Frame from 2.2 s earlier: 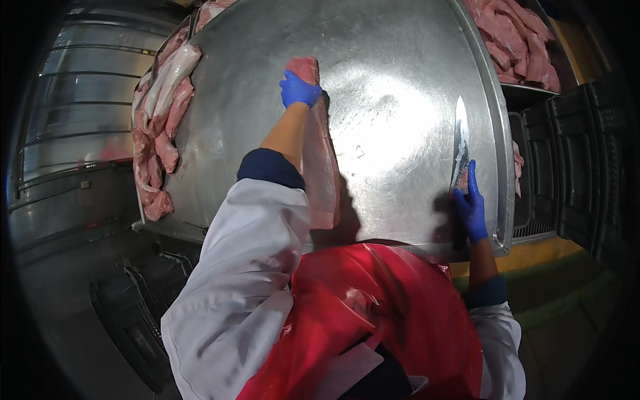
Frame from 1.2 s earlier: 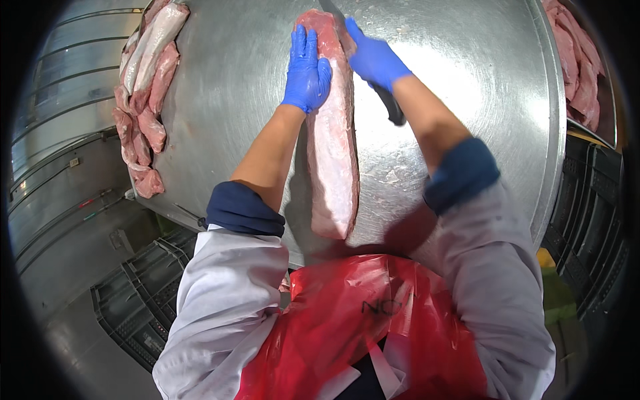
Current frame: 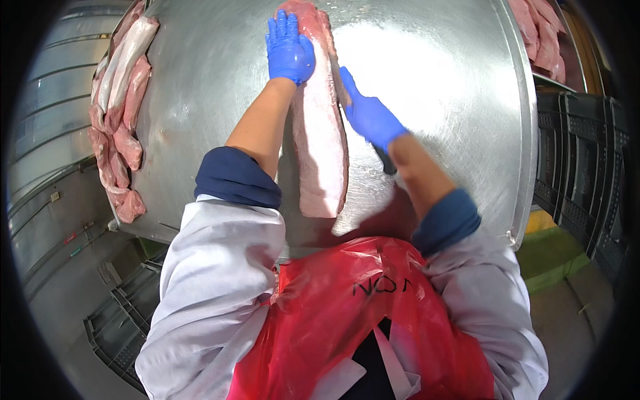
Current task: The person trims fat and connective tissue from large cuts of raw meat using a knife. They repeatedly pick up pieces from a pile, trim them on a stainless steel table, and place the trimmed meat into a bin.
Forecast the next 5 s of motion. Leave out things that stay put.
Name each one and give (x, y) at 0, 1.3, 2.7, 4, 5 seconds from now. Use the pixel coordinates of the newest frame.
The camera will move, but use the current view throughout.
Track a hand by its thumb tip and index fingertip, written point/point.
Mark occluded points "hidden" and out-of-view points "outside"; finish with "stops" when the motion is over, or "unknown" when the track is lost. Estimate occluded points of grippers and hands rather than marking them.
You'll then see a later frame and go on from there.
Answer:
large black-handled knife: (343, 95) (364, 127) (479, 191) (299, 158) (310, 253)
long pork loin: (319, 110) (319, 110) (319, 110) (287, 148) (274, 166)
narrow pink meat strip: hidden (344, 62) (326, 92) hidden hidden
left hand: (305, 37)/(291, 15) (337, 105)/(325, 72) (336, 163)/(331, 149) (292, 206)/(289, 205) (263, 270)/(263, 270)
right hand: (351, 104)/(348, 69) (371, 127)/(365, 91) (478, 216)/(489, 178) (312, 171)/(289, 141) (334, 253)/(298, 242)

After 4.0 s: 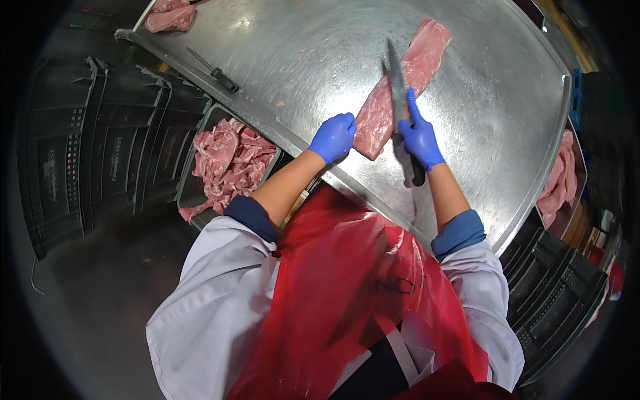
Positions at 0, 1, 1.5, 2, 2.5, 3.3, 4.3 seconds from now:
large black-handled knife: (402, 105) (354, 168) (468, 178) (482, 131) (491, 116) (435, 184) (453, 198)
long pork loin: (398, 92) (401, 90) (401, 97) (450, 120) (461, 129) (448, 119) (446, 118)
left hand: (356, 128)/(352, 126) (308, 145)/(307, 145) (374, 154)/(368, 144) (423, 104)/(422, 101) (434, 138)/(431, 138) (425, 120)/(421, 121) (273, 140)/(264, 121)
right hand: (402, 120)/(408, 90) (372, 184)/(353, 152) (464, 194)/(477, 164) (478, 139)/(498, 126) (486, 121)/(501, 102) (439, 187)/(441, 154) (445, 221)/(463, 190)

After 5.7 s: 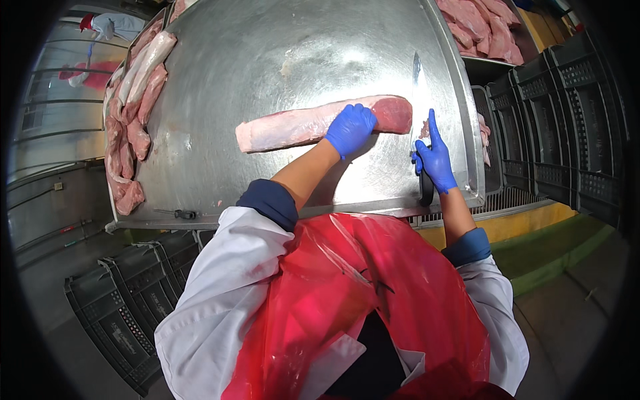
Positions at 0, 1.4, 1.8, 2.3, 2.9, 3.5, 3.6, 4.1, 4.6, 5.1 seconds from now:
large black-handled knife: (422, 125) (356, 114) (344, 125) (402, 150) (367, 94) (350, 84) (337, 95) (340, 141) (323, 113) (301, 143)
long pork loin: (324, 122) (318, 118) (318, 118) (312, 110) stops
long strip of fat and silverskin: hidden hidden hidden hidden hidden hidden hidden (328, 110) (318, 105) (304, 112)
left hand: (370, 132)/(368, 124) (363, 91)/(352, 96) (357, 85)/(353, 88) (273, 114)/(267, 112) (317, 114)/(314, 116) (312, 106)/(308, 103) (325, 106)/(315, 103) (352, 116)/(350, 105) (355, 108)/(350, 101) (356, 112)/(351, 101)
right hand: (419, 145)/(432, 112) (356, 131)/(364, 97) (335, 142)/(336, 122) (414, 169)/(411, 135) (373, 112)/(378, 81) (352, 97)/(353, 63) (342, 109)/(343, 76) (344, 158)/(346, 138) (330, 141)/(333, 112) (299, 154)/(306, 123)

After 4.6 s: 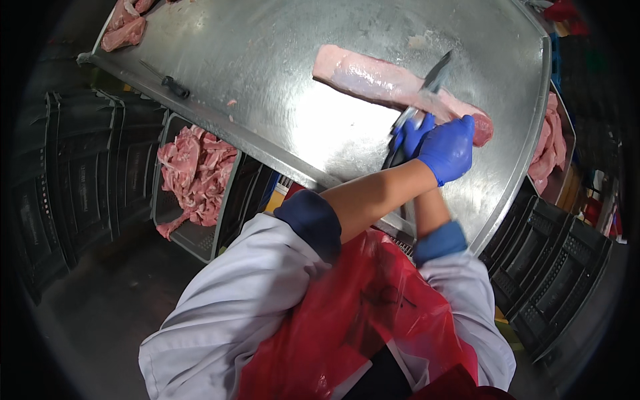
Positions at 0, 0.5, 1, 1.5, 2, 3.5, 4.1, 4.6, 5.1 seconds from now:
large black-handled knife: (415, 108) (380, 116) (343, 102) (335, 77) (302, 78) (466, 184) (432, 136) (410, 189) (428, 126)
long pork loin: (402, 88) (402, 88) (402, 88) (402, 88) (402, 88) (400, 95) (402, 99) (397, 96) (386, 94)
long strip of fat and silverskin: (436, 107) (426, 103) (412, 94) (408, 84) (501, 95) hidden hidden hidden hidden
left hand: (464, 144)/(464, 134) (479, 159)/(481, 145) (494, 165)/(500, 144) (496, 207)/(509, 174) (583, 244)/(597, 223) (443, 117)/(440, 105) (435, 89)/(428, 86) (428, 72)/(425, 74) (443, 75)/(437, 73)
right hand: (401, 136)/(423, 115) (372, 125)/(399, 103) (335, 112)/(361, 93) (323, 86)/(333, 76) (307, 108)/(321, 84) (452, 192)/(476, 179) (429, 144)/(450, 125) (414, 190)/(434, 168) (427, 138)/(442, 111)

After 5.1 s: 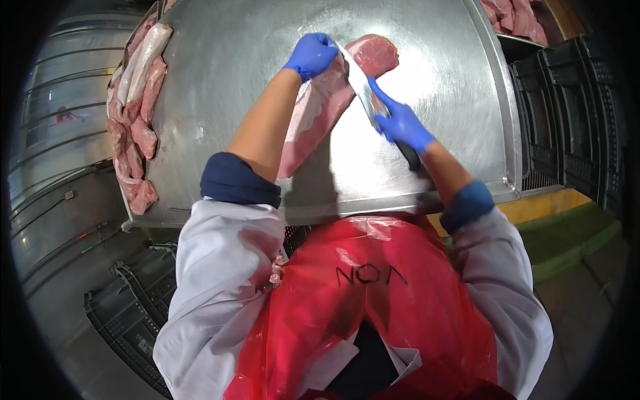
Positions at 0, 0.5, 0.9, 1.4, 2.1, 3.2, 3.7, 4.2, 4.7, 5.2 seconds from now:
large black-handled knife: (369, 100) (349, 68) (347, 94) (351, 131) (352, 162) (323, 140) (311, 148) (301, 169) (274, 185) (389, 48)
strip of fat and connective tissue: (338, 60) (339, 59) (334, 62) (329, 64) (293, 79) (294, 107) (273, 119) (235, 154) (252, 150) hidden
left hand: (338, 50)/(335, 53) (342, 40)/(338, 42) (341, 33)/(342, 37) (328, 31)/(334, 35) (262, 39)/(267, 41) (312, 75)/(318, 67) (282, 75)/(291, 67) (236, 98)/(241, 85) (374, 38)/(388, 15) (299, 126)/(286, 102)
right hand: (376, 111)/(369, 76) (353, 88)/(351, 56) (351, 102)/(348, 74) (362, 141)/(353, 108) (366, 175)/(357, 137) (324, 149)/(319, 120) (320, 163)/(313, 129) (307, 178)/(296, 148) (275, 191)/(256, 162) (382, 49)/(388, 31)

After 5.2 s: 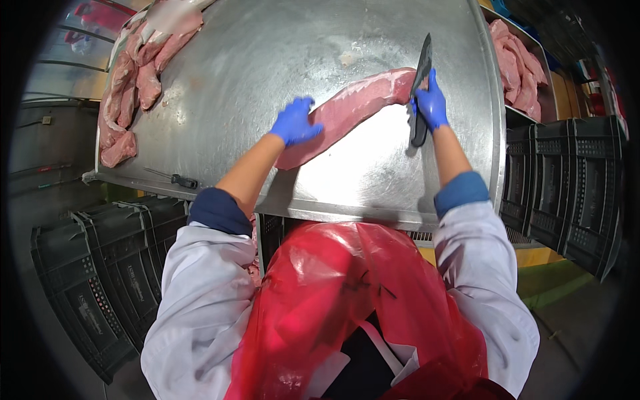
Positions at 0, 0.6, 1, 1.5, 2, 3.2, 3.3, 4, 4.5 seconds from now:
large black-handled knife: (421, 88) (385, 174) (416, 113) (376, 107) (367, 92) (350, 171) (345, 169) (371, 162) (425, 198)
long pork loin: (346, 108) (340, 139) (351, 131) (342, 126) stops
cut half of pork loin: hidden hidden hidden hidden hidden hidden hidden (319, 150) (294, 109)
ragged fatty meat trimming: hidden hidden hidden hidden (357, 69) (308, 75) (248, 121) hidden hidden
left hand: (328, 126)/(320, 101) (331, 160)/(329, 147) (364, 85)/(355, 87) (354, 75)/(351, 82) (358, 62)/(353, 69) (305, 61)/(313, 55) (228, 120)/(236, 108) (325, 161)/(316, 136) (303, 93)/(296, 77)
right hand: (417, 87)/(425, 74) (399, 186)/(404, 150) (410, 123)/(426, 95) (382, 117)/(376, 90) (370, 105)/(365, 78) (361, 174)/(350, 143) (357, 179)/(343, 149) (383, 169)/(368, 141) (431, 218)/(430, 188)

